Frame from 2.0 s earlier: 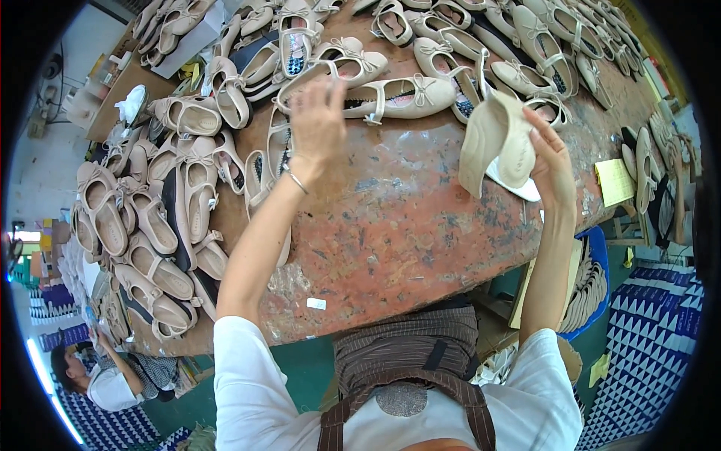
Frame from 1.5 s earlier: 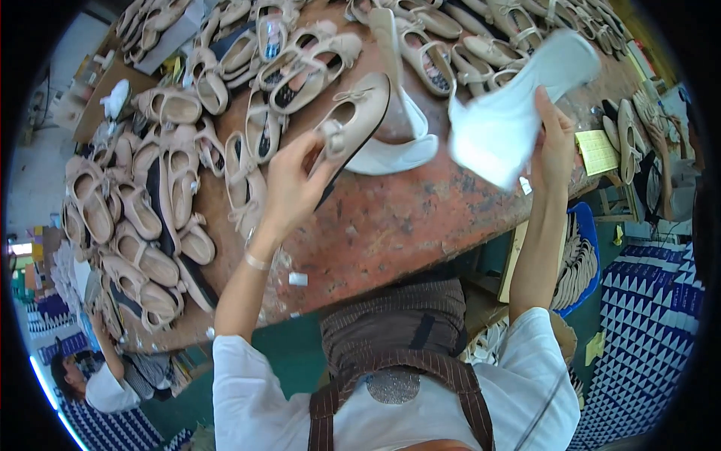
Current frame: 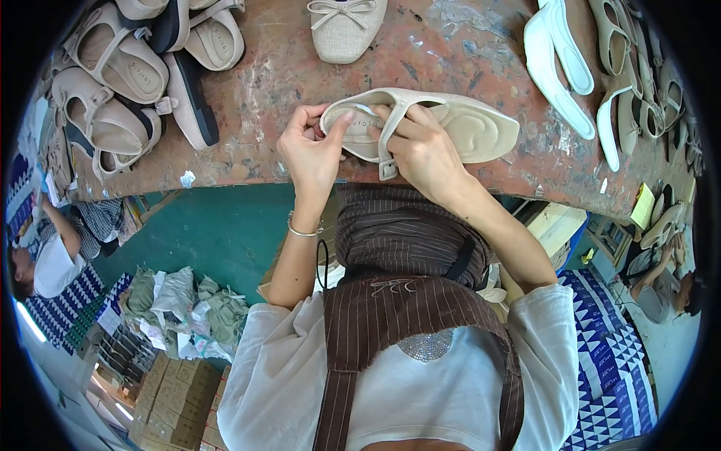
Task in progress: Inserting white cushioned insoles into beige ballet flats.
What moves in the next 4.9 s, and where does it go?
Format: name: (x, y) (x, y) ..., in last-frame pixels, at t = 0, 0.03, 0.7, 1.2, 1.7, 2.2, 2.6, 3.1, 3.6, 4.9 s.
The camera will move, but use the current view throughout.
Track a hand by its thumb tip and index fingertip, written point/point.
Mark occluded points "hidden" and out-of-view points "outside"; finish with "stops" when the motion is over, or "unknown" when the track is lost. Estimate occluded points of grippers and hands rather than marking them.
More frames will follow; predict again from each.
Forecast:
beige ballet flat: (406, 126) (405, 127) (428, 98) (448, 86) (447, 84) (455, 87) (412, 52) hidden hidden hidden
beige ballet flat: outside outside outside outside outside outside outside outside outside (413, 120)
white and beige insole: (434, 127) (433, 128) (436, 94) (440, 104) (442, 97) (453, 100) hidden hidden hidden hidden
white and beige insole: (549, 77) (549, 77) (549, 77) (549, 77) (549, 77) (549, 77) (547, 54) (551, 98) (572, 179) (446, 123)
left hand: (348, 114)/(330, 108) (346, 113)/(331, 109) (368, 135)/(360, 143) (440, 185)/(444, 150) (439, 177)/(448, 147) (440, 178)/(445, 152) (377, 135)/(369, 130) unknown
right hand: (393, 148)/(379, 133) (391, 148)/(376, 131) (489, 63)/(500, 47) (449, 114)/(450, 74) (452, 82)/(452, 67) (455, 84)/(460, 67) (532, 94)/(538, 65) (571, 118)/(588, 86) (612, 177)/(598, 146) (405, 133)/(396, 124)

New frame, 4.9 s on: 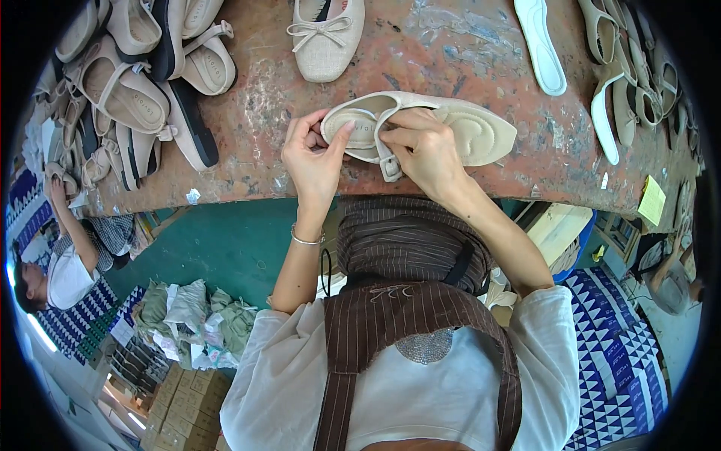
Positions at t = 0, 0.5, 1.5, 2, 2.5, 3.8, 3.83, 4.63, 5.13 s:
beige ballet flat: (406, 130) (406, 129) (449, 104) (442, 99) (420, 104) hidden hidden hidden hidden
beige ballet flat: outside outside outside outside outside (444, 127) (433, 136) (423, 141) (423, 147)
white and beige insole: (434, 131) (433, 132) (446, 114) (447, 105) (420, 140) hidden hidden hidden hidden
white and beige insole: (540, 43) (540, 43) (540, 43) (540, 43) (540, 43) (581, 188) (588, 185) (450, 144) (447, 151)
left hand: (351, 126)/(330, 111) (331, 112)/(333, 112) (443, 204)/(447, 171) (436, 201)/(441, 171) (429, 194)/(430, 171) (405, 167)/(416, 160) (397, 167)/(408, 159) (383, 168)/(343, 118) (352, 125)/(348, 125)
right hand: (393, 145)/(383, 137) (405, 160)/(372, 141) (456, 117)/(447, 97) (450, 129)/(445, 90) (451, 110)/(433, 103) (612, 186)/(597, 142) (607, 187)/(595, 145) (413, 158)/(403, 152) (402, 168)/(386, 150)

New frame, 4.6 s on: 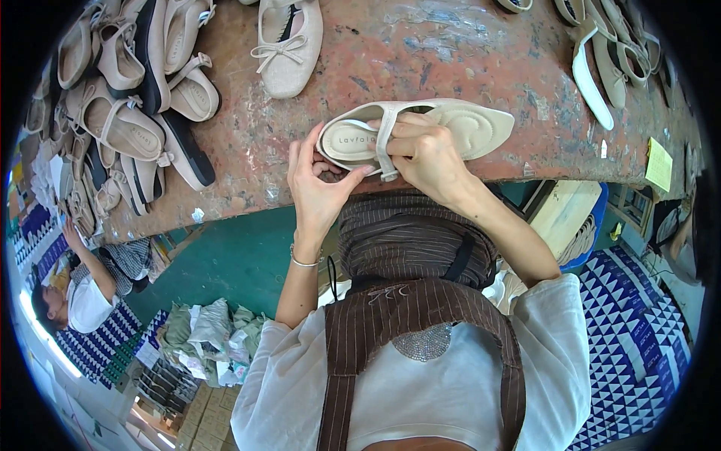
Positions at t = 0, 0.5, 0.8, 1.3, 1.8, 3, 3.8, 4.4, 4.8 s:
beige ballet flat: (406, 135) (404, 141) (404, 136) (433, 105) (427, 84) (130, 25) (46, 110) stops
beige ballet flat: hidden hidden hidden hidden hidden hidden (581, 6) (424, 127) (422, 130)
white and beige insole: (428, 133) (425, 140) (419, 135) (435, 97) (422, 94) hidden hidden hidden hidden
white and beige insole: (587, 79) (587, 79) (587, 79) (587, 79) (587, 79) (596, 75) (609, 187) (513, 139) (456, 132)
left hand: (368, 167)/(324, 125) (334, 130)/(332, 131) (330, 124)/(332, 127) (411, 167)/(400, 163) (437, 177)/(438, 147) (134, 130)/(143, 132) outside (367, 144)/(330, 120) (385, 150)/(346, 112)
right hand: (395, 153)/(384, 149) (386, 165)/(368, 149) (408, 167)/(392, 148) (441, 65)/(450, 36) (434, 95)/(429, 62) (573, 88)/(585, 73) (608, 189)/(602, 175) (498, 154)/(488, 127) (429, 147)/(415, 140)

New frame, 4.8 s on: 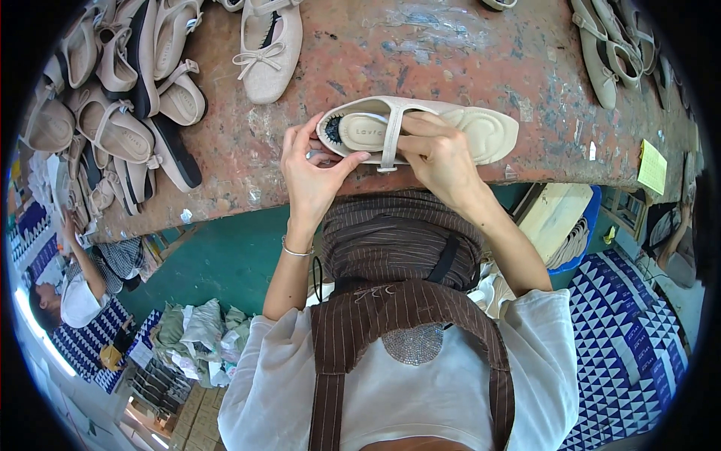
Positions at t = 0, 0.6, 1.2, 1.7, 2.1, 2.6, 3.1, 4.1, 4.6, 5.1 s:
beige ballet flat: (400, 132) (407, 137) (410, 102) (426, 93) (428, 88) (413, 89) (125, 18) (60, 120) stops
beige ballet flat: (595, 59) (595, 59) (595, 59) (595, 59) (595, 59) (595, 59) (604, 59) (487, 30) (477, 83) (380, 58)
beige ballet flat: (624, 61) (624, 61) (624, 61) (624, 61) (624, 61) (624, 61) (624, 61) (624, 61) (493, 32) (609, 57)
white and beige insole: (430, 133) (427, 142) (417, 99) (423, 115) (423, 101) hidden hidden hidden hidden hidden
left hand: (363, 153)/(325, 115) (340, 120)/(335, 119) (359, 144)/(350, 149) (425, 186)/(428, 152) (423, 178)/(428, 146) (415, 176)/(417, 149) (130, 131)/(124, 125) (358, 12)/outside (443, 99)/(459, 39) (385, 100)/(307, 50)
right hand: (406, 149)/(391, 142) (377, 157)/(356, 136) (450, 88)/(461, 59) (430, 131)/(427, 107) (433, 92)/(429, 71) (411, 91)/(416, 74) (574, 26)/(589, 15) outside (516, 39)/(540, 21) (615, 103)/(626, 103)

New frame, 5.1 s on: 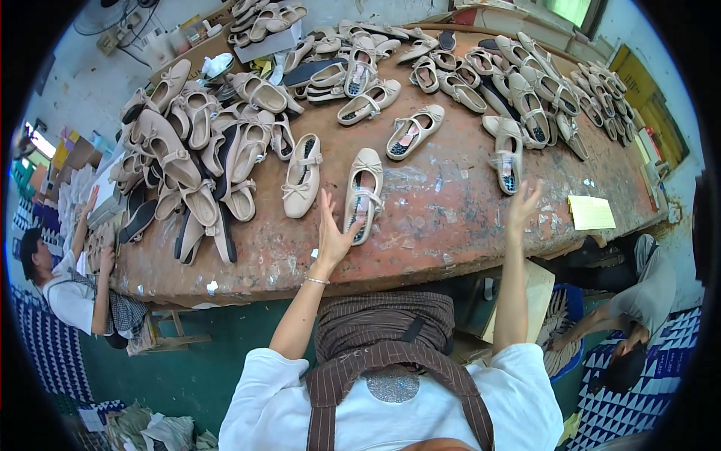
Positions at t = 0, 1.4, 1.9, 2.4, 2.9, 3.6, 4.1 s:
beige ballet flat: (363, 195) (366, 177) (366, 177) (366, 177) hidden hidden hidden
heap of beige ballet flats: (344, 62) (344, 62) (359, 102) (366, 92) (365, 117) (352, 107) (372, 104)
beige ballet flat with black sole: (446, 41) (446, 41) (446, 41) (446, 41) (446, 41) (426, 52) hidden
left hand: (366, 222)/(326, 189) (334, 36)/(329, 27) (339, 29)/(337, 35) (343, 52)/(348, 47) (332, 59)/(332, 60) (314, 78)/(336, 58) (329, 76)/(341, 70)
right hand: (521, 183)/(535, 179) (437, 53)/(439, 48) (384, 34)/(394, 34) (400, 70)/(394, 71) (443, 63)/(443, 64) (452, 54)/(454, 54) (402, 68)/(406, 68)

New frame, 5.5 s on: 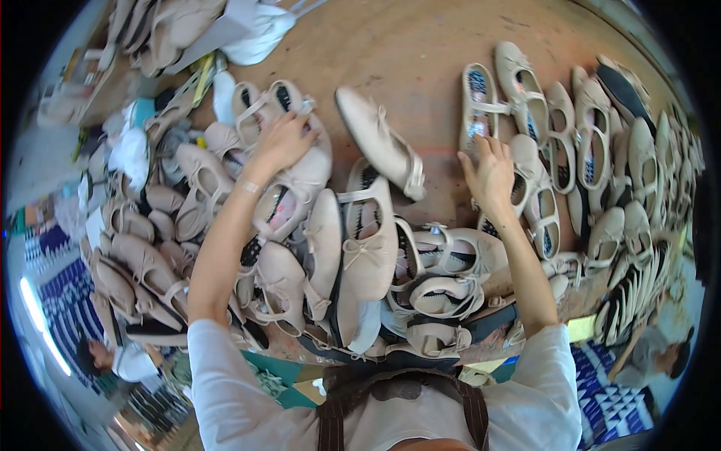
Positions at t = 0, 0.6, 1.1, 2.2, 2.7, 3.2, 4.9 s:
heap of beige ballet flats: (332, 254) (317, 269) (324, 279) (454, 329) stops
beige ballet flat: (479, 113) (476, 196) (416, 263) hidden hidden hidden (453, 289)
bunch of white and beige insoles: hidden hidden hidden (421, 370) (421, 370) (418, 357) (511, 412)
left hand: (314, 134)/(304, 123) (256, 118)/(267, 110) (244, 287)/(228, 257) (437, 375)/(451, 378) (400, 356)/(416, 351) (390, 359)/(408, 352) (350, 312)/(338, 311)
right hand: (464, 156)/(477, 139) (491, 248)/(498, 242) (428, 346)/(429, 339) (399, 379)/(405, 386) (399, 358)/(426, 355) (402, 353)/(414, 346) (512, 425)/(522, 420)

